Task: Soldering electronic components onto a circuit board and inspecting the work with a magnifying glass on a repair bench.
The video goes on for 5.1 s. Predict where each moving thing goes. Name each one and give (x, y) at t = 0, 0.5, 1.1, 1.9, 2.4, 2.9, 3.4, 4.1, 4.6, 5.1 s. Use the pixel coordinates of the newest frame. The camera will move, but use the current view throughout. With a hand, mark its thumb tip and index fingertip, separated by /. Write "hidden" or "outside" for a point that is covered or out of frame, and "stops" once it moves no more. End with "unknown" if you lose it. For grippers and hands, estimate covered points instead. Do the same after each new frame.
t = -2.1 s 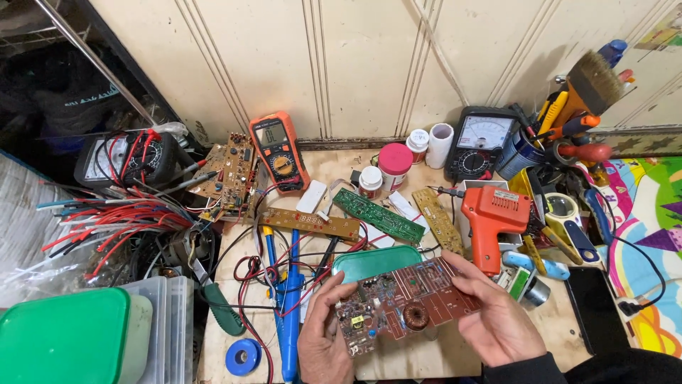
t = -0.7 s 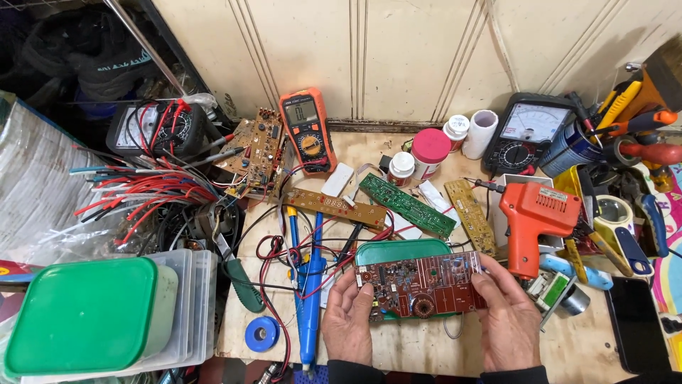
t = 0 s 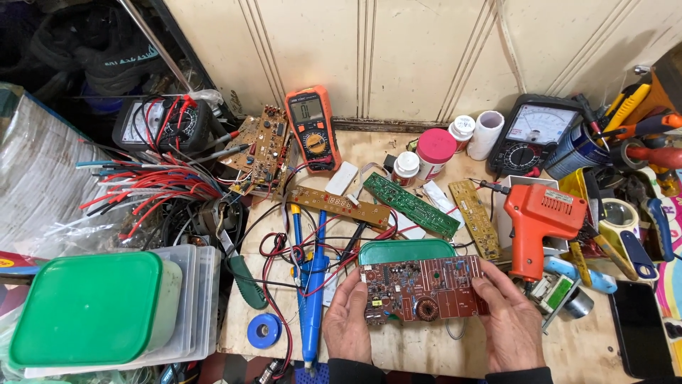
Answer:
left hand: (362, 291)/(358, 272) (361, 290)/(356, 268) (355, 287)/(357, 264) (357, 291)/(357, 266) (358, 292)/(357, 268) (357, 289)/(359, 266) (355, 291)/(357, 273) (398, 295)/(388, 272) (391, 294)/(382, 287) (387, 294)/(383, 289)

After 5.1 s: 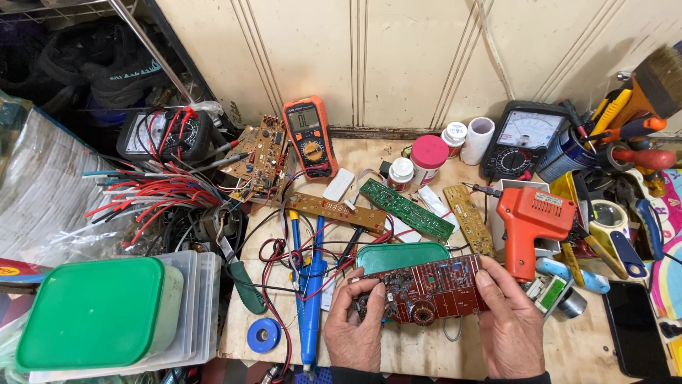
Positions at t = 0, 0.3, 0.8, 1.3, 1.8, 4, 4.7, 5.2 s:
reddish-brown circuit board with coil: (418, 291) (418, 292) (413, 294) (412, 277) (397, 269) (405, 266) stops
orange soldering gun: (530, 220) (530, 220) (530, 220) (530, 220) (530, 220) outside outside outside
small round flux tub: hidden hidden hidden hidden hidden (541, 194) (538, 221) (450, 132)
left hand: (384, 294)/(380, 289) (384, 295)/(379, 290) (380, 296)/(368, 289) (383, 272)/(367, 247) (442, 299)/(443, 280) (530, 271)/(523, 258) (539, 234)/(510, 222) (460, 143)/(432, 137)
right hand: (484, 281)/(479, 260) (483, 281)/(479, 259) (477, 282)/(476, 261) (451, 276)/(470, 254) (445, 271)/(464, 241) outside outside outside

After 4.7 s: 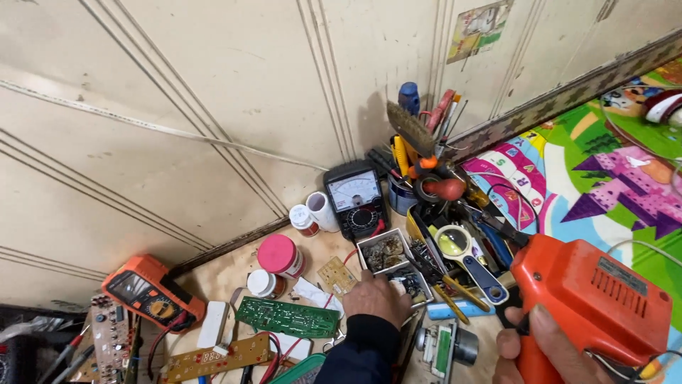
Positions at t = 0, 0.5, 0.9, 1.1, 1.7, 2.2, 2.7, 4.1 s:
orange soldering gun: (581, 304) (602, 308) (603, 315) (593, 313) (602, 312) (604, 316) (589, 312) (411, 366)
small round flux tub: (396, 288) (261, 257) (264, 254) stops
small dark electronic component: hidden hidden hidden hidden hidden hidden (397, 276) outside
left hand: (407, 296)/(378, 295) (276, 263)/(251, 267) (279, 259)/(248, 246) (338, 271)/(330, 268) (387, 289)/(384, 294) (392, 287)/(390, 287) (395, 295)/(397, 275) outside
right hand: (545, 314)/(544, 290) (569, 323)/(544, 319) (577, 334)/(573, 294) (571, 335)/(561, 289) (571, 336)/(563, 287) (574, 340)/(569, 296) (556, 329)/(526, 321) (390, 375)/(389, 365)

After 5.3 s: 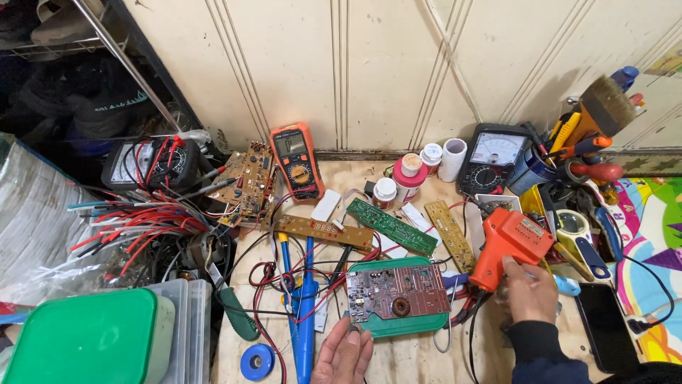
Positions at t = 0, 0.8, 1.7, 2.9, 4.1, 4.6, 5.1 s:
cream and blue magnifying glass: (573, 229) (573, 229) (643, 223) (362, 286) (363, 289) stops
small dark electronic component: (354, 327) hidden hidden hidden (357, 289) stops
left hand: (353, 341)/(347, 323) (384, 321)/(378, 312) (373, 326)/(366, 316) (344, 304)/(337, 295) (349, 305)/(343, 295) stops
right hand: (508, 261)/(519, 269) outside (636, 255)/(654, 255) (379, 304)/(369, 299) (378, 312)/(368, 304) (376, 315)/(366, 309) (377, 315)/(369, 309)

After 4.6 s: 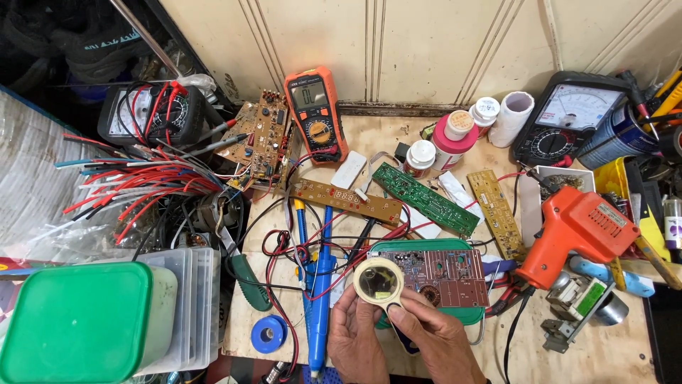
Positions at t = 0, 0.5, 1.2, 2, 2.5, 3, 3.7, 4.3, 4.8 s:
cream and blue magnifying glass: (380, 286) (382, 284) (382, 280) (384, 277) (463, 263) (429, 314) (406, 341) stops
left hand: (367, 299)/(360, 286) (369, 299)/(361, 286) (369, 300)/(362, 286) (370, 299)/(359, 283) (378, 307)/(380, 278) (385, 315)/(396, 284) (378, 325)/(392, 286) stops
right hand: (396, 317)/(385, 305) (397, 316)/(388, 304) (398, 311)/(388, 296) (399, 309)/(390, 291) (470, 297)/(455, 288) (455, 360)/(436, 338) outside/(412, 366) stops

